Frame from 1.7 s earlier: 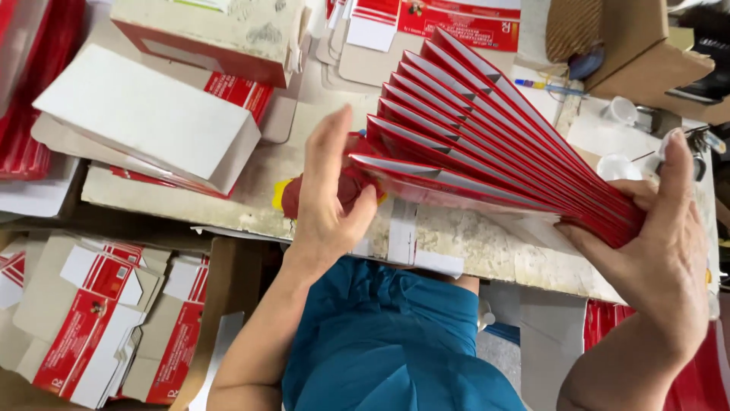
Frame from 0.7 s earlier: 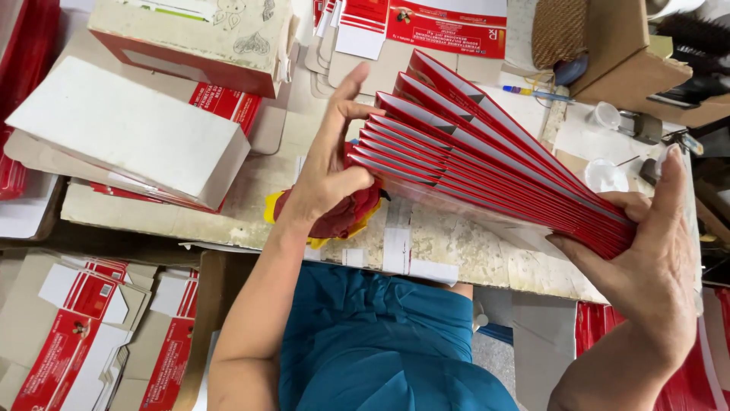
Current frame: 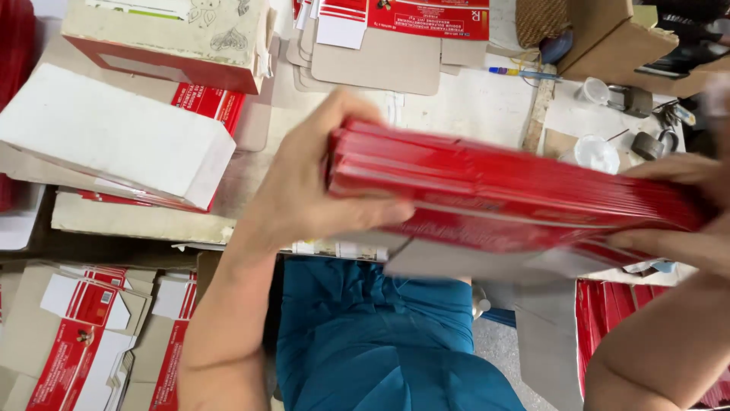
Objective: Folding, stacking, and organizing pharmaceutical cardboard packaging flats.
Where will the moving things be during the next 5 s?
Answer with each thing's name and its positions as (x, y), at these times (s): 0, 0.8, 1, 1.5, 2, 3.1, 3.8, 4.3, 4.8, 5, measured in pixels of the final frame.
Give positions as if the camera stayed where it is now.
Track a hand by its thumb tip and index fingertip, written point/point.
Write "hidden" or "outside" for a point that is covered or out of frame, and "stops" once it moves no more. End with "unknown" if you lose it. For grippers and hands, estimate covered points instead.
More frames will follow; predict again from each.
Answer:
stack of folded red cartons: (508, 194) (315, 295) (324, 282) (410, 229) (398, 224) (375, 301) (299, 208) stops
red and yellow cloth bundle: (357, 185) (423, 155) (550, 195) (569, 227) stops
red and white carton flat: (405, 25) (405, 25) (405, 25) (405, 25) (405, 25) (381, 175) (498, 219) (396, 227) (396, 211) (414, 211)
left hand: (407, 216)/(383, 137) (188, 356)/(184, 309) (193, 297)/(178, 257) (284, 176)/(283, 160) (365, 188)/(369, 140) (408, 214)/(397, 177) (350, 179)/(338, 141) (338, 197)/(362, 177) (323, 187)/(276, 138) (329, 193)/(307, 154)
right hand: (622, 242)/(620, 183) (451, 180)/(470, 102) (559, 231)/(631, 166) outside/(721, 189) (439, 180)/(442, 138) (418, 307)/(378, 264) (680, 200)/(704, 164) (487, 224)/(528, 149) (449, 215)/(517, 168) (455, 215)/(519, 170)

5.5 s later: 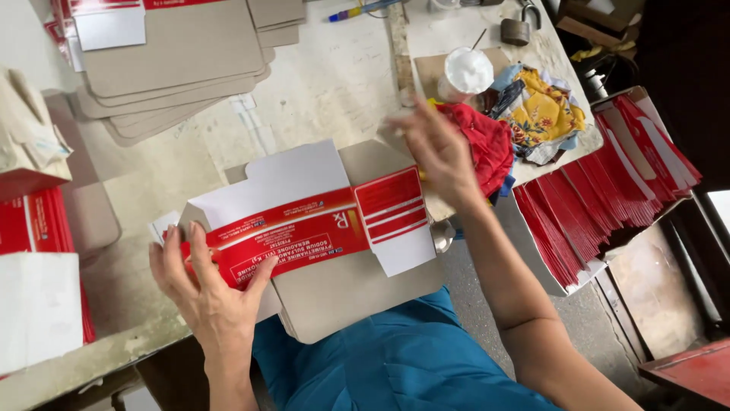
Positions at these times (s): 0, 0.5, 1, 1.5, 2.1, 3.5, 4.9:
stack of folded red cartons: (153, 293) (153, 293) (153, 293) (153, 293) (153, 293) (153, 293) (275, 254)
red and white carton flat: (314, 234) (314, 233) (309, 235) (290, 252) (291, 264) (305, 270) hidden
red and white carton flat: (182, 32) (182, 32) (182, 32) (182, 32) (182, 32) (182, 32) (203, 106)
left hand: (278, 261)/(197, 229) (277, 262)/(202, 230) (277, 261)/(204, 228) (277, 251)/(214, 248) (272, 257)/(250, 233) (286, 236)/(275, 239) (304, 214)/(256, 174)
right hand: (407, 139)/(414, 94) (468, 109)/(459, 77) (430, 130)/(397, 132) (284, 221)/(230, 210) (379, 203)/(418, 149) (374, 186)/(334, 119) (310, 146)/(244, 125)

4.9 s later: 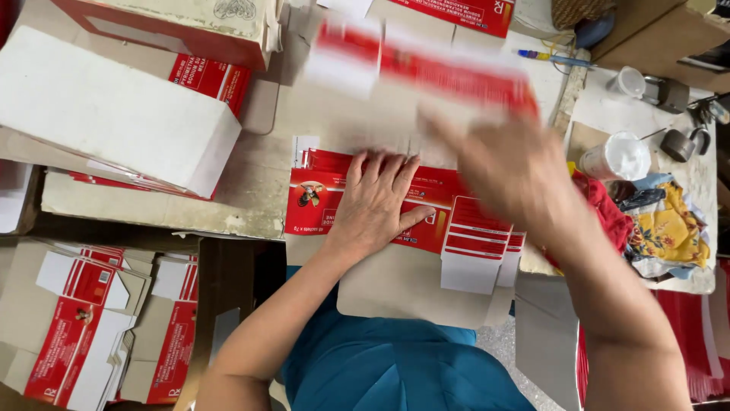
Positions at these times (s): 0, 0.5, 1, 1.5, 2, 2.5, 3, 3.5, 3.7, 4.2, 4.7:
stack of folded red cartons: (399, 228) (416, 321) (308, 181) stops
red and white carton flat: (422, 80) (455, 192) (519, 229) (404, 222) (419, 221) (427, 221) (431, 217) (426, 218) (418, 216) (424, 216) (452, 233)
left hand: (430, 208)/(412, 154) (373, 178)/(360, 138) (380, 177)/(371, 127) (270, 158)/(327, 151) (389, 224)/(360, 165) (394, 226)/(355, 167) (390, 221)/(351, 163) (390, 222)/(343, 171) (391, 217)/(348, 186) (391, 221)/(349, 190) (454, 172)/(464, 140)
right hand: (472, 154)/(432, 110) (576, 187)/(667, 125) (645, 207)/(695, 175) (481, 209)/(582, 164) (478, 207)/(559, 165) (648, 173)/(658, 140) (574, 188)/(570, 164) (584, 192)/(558, 185) (515, 181)/(502, 153) (459, 195)/(441, 167) (503, 256)/(621, 177)

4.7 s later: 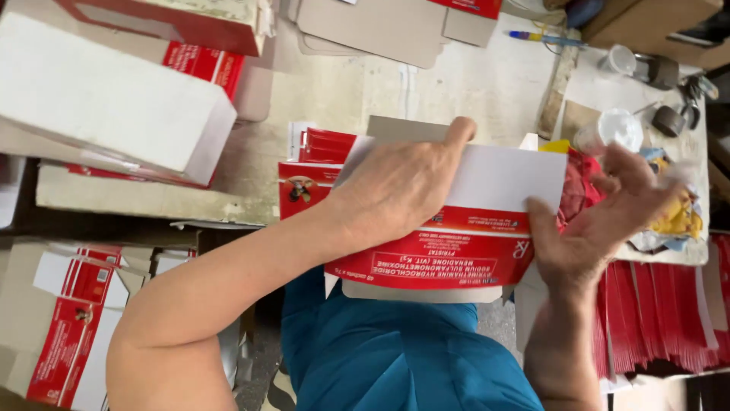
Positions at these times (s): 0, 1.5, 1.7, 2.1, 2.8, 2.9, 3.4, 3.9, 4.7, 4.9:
stack of folded red cartons: (314, 177) (409, 203) (408, 214) (409, 199) (536, 139) (513, 154) (432, 150) (385, 155) (439, 144) (487, 172)
red and white carton flat: (445, 223) (406, 222) (402, 232) hidden hidden hidden hidden hidden hidden hidden
left hand: (446, 163)/(455, 133) (396, 223)/(381, 143) (395, 232)/(373, 174) (407, 232)/(391, 157) (449, 181)/(420, 164) (432, 202)/(405, 173) (329, 209)/(318, 118) (351, 204)/(189, 99) (386, 204)/(333, 175) (413, 249)/(358, 211)
right hand: (494, 244)/(603, 160) (445, 228)/(443, 130) (446, 236)/(426, 140) (477, 229)/(475, 90) (466, 150)/(441, 80) (514, 148)/(487, 71) (488, 189)/(527, 28) (506, 185)/(523, 31) (512, 179)/(532, 34) (417, 214)/(395, 136)

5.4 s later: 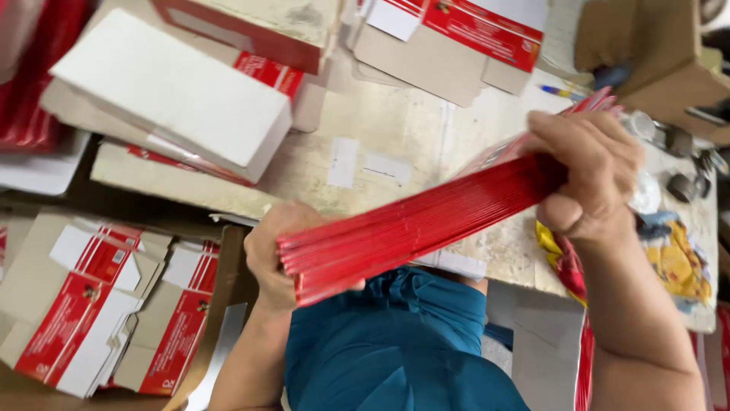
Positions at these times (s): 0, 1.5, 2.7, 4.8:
stack of folded red cartons: (433, 217) (230, 224) (36, 238) (207, 93)
worn beige and red box with doodles: (251, 25) (251, 25) (406, 10) outside
white box: (173, 94) (173, 94) (173, 94) outside
left hand: (367, 278)/(313, 219) (70, 359)/(51, 327) outside (270, 164)/(176, 124)
right hand: (547, 207)/(532, 123) outside (395, 15)/outside outside

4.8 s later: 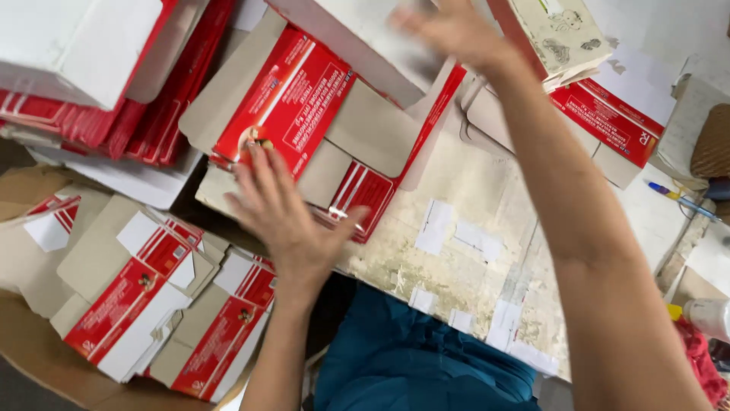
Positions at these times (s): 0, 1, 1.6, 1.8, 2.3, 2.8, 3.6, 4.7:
stack of folded red cartons: (308, 131) (303, 135) (320, 209) (324, 205) (319, 198) (320, 173) stops
worn beige and red box with doodles: (553, 37) (573, 75) (333, 117) stops
white box: (371, 40) (414, 59) (414, 59) (414, 59) (414, 59) hidden hidden hidden
bunch of unfolded red and white carton flats: (131, 291) (131, 291) (131, 291) (131, 291) (131, 291) (131, 291) (93, 311) (153, 293)
left hand: (356, 213)/(275, 159) (268, 174)/(244, 151) (267, 177)/(213, 136) (272, 179)/(225, 137) (269, 164)/(212, 132) (199, 235)/(158, 233) (102, 328)/(92, 344) (136, 310)/(82, 338)
right hand: (421, 4)/outside (604, 99)/outside (451, 145)/(514, 99) (488, 98)/(525, 82) (473, 79)/(495, 59) (457, 165)/(498, 130) (553, 258)/(575, 235) (516, 259)/(532, 236)

